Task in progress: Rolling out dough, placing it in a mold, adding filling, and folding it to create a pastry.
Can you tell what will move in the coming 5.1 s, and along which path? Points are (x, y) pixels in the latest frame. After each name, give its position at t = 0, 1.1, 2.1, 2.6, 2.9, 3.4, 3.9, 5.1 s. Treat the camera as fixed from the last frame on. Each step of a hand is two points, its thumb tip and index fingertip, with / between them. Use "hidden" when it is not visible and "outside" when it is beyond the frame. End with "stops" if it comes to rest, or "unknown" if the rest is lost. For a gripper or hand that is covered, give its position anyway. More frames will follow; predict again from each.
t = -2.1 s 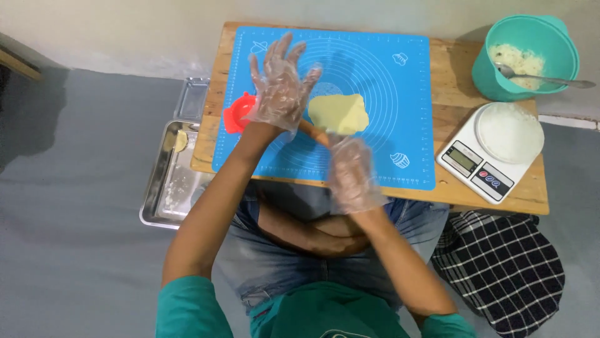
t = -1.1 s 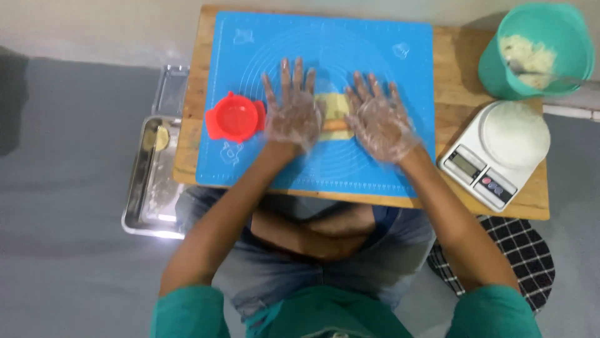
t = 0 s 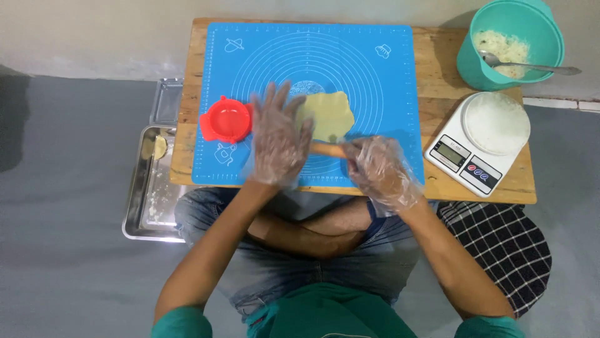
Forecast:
wooden rolling pin: (326, 148) (363, 114) (323, 105) (318, 91) (315, 77) (309, 70) (301, 68) (308, 75)
left hand: (315, 117)/(308, 95) (395, 71)/(394, 44) (318, 79)/(291, 61) (314, 67)/(292, 43) (310, 40)/(288, 14) (293, 29)/(287, 38) (271, 83)/(262, 78) (311, 90)/(306, 91)
right hand: (349, 155)/(339, 144) (357, 111)/(397, 89) (332, 107)/(334, 106) (326, 73)/(335, 44) (328, 53)/(333, 18) (323, 45)/(332, 54) (337, 70)/(331, 56) (330, 89)/(311, 72)

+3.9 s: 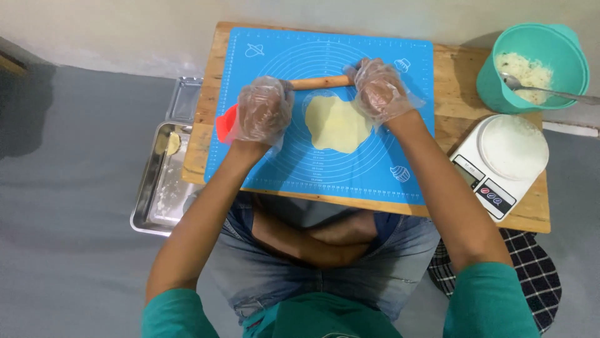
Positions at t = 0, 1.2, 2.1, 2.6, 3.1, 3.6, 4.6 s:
wooden rolling pin: (323, 83) (331, 90) (337, 82) stops
flat sheet of dough: (337, 123) (337, 127) (353, 132) (390, 121) (271, 124) (243, 128) (248, 115)
left hand: (292, 95)/(285, 90) (331, 104)/(326, 105) (339, 140)/(338, 132) (363, 132)/(368, 114) (247, 125)/(245, 116) (222, 134)/(220, 124) (230, 106)/(226, 99)
right hand: (359, 88)/(353, 73) (351, 106)/(333, 88) (362, 108)/(360, 107) (422, 98)/(417, 88) (300, 104)/(297, 95) (274, 111)/(268, 103) (262, 82)/(264, 81)

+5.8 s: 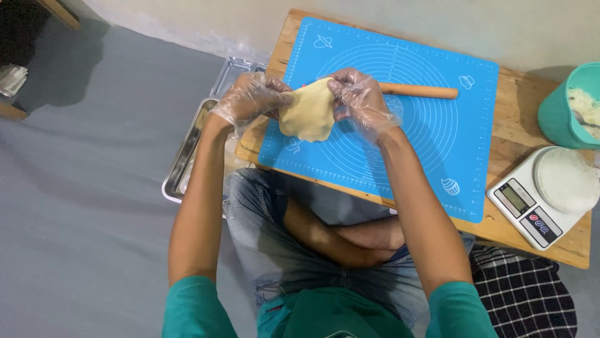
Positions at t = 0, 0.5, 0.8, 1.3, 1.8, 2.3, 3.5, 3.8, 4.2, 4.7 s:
flat sheet of dough: (307, 111) (305, 105) (306, 101) (306, 103) (305, 105) (303, 103) (351, 139) (410, 159) (461, 173) (464, 171)
red plastic dumpling mold: (305, 114) (305, 114) (305, 114) (305, 114) (305, 114) (305, 114) (353, 141) (411, 161) (462, 175) (466, 174)
left hand: (291, 98)/(289, 94) (291, 88)/(287, 83) (289, 86)/(287, 78) (289, 88)/(289, 80) (284, 85)/(283, 83) (271, 108)/(262, 112) (312, 123)/(339, 129) (374, 141)/(386, 142) (429, 151)/(441, 157) (434, 151)/(447, 156)
right hand: (327, 79)/(327, 82) (328, 73)/(327, 75) (327, 71)/(326, 71) (323, 80)/(322, 75) (328, 76)/(327, 76) (330, 101)/(337, 106) (388, 144)/(392, 130) (455, 169)/(458, 163) (493, 177)/(495, 179) (511, 174)/(509, 179)

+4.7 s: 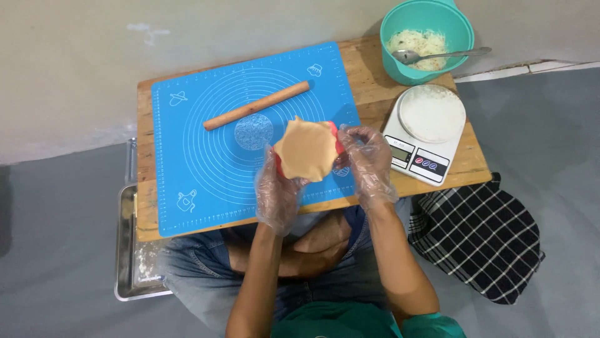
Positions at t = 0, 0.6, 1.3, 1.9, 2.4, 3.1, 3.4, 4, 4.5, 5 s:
flat sheet of dough: (306, 149) (311, 74) (319, 92) (275, 151) (264, 155) (271, 148) (274, 152) stops
red plastic dumpling mold: (307, 151) (313, 76) (322, 93) (278, 155) (263, 159) (274, 151) (279, 153) stops
metal spoon: (441, 55) (427, 59) (433, 56) stops
left hand: (268, 148)/(287, 144) (277, 73)/(301, 63) (280, 83)/(300, 85) (251, 163)/(266, 152) (263, 179)/(237, 157) (235, 159)/(257, 150) (239, 161)/(261, 150) (238, 159)/(258, 148) (246, 162)/(264, 153) (254, 163)/(268, 155)
right hand: (341, 132)/(348, 134) (445, 55)/(442, 41) (324, 112)/(331, 87) (262, 191)/(266, 150) (259, 203)/(261, 161) (270, 198)/(270, 161) (276, 193)/(279, 156) (281, 183)/(284, 149) (275, 181)/(282, 142) (268, 187)/(273, 139)

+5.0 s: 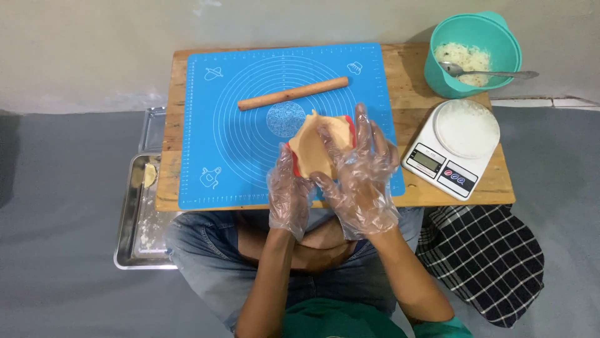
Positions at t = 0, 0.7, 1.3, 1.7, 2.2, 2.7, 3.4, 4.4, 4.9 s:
flat sheet of dough: (318, 145) (311, 145) (297, 141) (300, 144) (310, 142) (324, 144) (324, 140) (388, 85) (386, 55)
red plastic dumpling mold: (321, 146) (312, 148) (301, 141) (303, 145) (312, 143) (324, 145) (323, 142) (389, 87) (386, 57)
metal spoon: (487, 72) (487, 72) (487, 72) (487, 72) (487, 72) (487, 72) (487, 72) (467, 77) (482, 59)
left hand: (295, 149)/(305, 144) (281, 142)/(295, 141) (263, 147)/(280, 143) (264, 149)/(282, 144) (272, 145)/(295, 140) (286, 144)/(307, 141) (289, 137)/(302, 137) (356, 72)/(368, 78) (357, 55)/(363, 55)
right hand: (308, 175)/(319, 129) (294, 190)/(300, 147) (286, 192)/(289, 154) (297, 189)/(301, 154) (312, 179)/(321, 149) (323, 170)/(333, 131) (382, 205)/(476, 122) (484, 75)/(485, 73) (501, 47)/(502, 47)

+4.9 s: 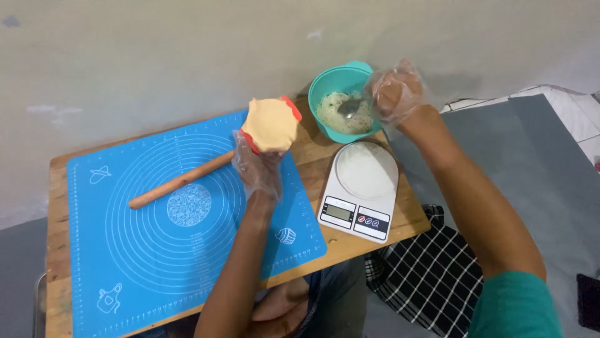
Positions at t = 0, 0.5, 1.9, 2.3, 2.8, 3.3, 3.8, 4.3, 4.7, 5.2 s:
flat sheet of dough: (271, 125) (280, 127) (308, 125) (304, 124) (304, 125) (301, 124) (300, 125) (303, 129) (285, 176) (248, 250)
red plastic dumpling mold: (271, 127) (281, 128) (307, 129) (304, 129) (302, 130) (301, 128) (301, 128) (305, 132) (287, 178) (249, 252)
metal spoon: (364, 100) (363, 117) (371, 81) (343, 103) (329, 110) (341, 109) (372, 88) (376, 122) (370, 130) (373, 125)
left hand: (240, 136)/(250, 128) (244, 128)/(264, 131) (276, 136)/(289, 123) (273, 130)/(286, 123) (272, 132)/(284, 126) (271, 132)/(282, 125) (267, 132)/(280, 125) (266, 128)/(278, 122) (243, 179)/(262, 177) (207, 252)/(226, 245)
right hand: (373, 90)/(374, 90) (382, 106)/(374, 107) (382, 79)/(379, 75) (372, 122)/(378, 90) (356, 111)/(333, 105) (355, 125)/(349, 98) (396, 120)/(393, 99) (390, 122)/(391, 112) (361, 148)/(362, 146) (289, 236)/(284, 238)

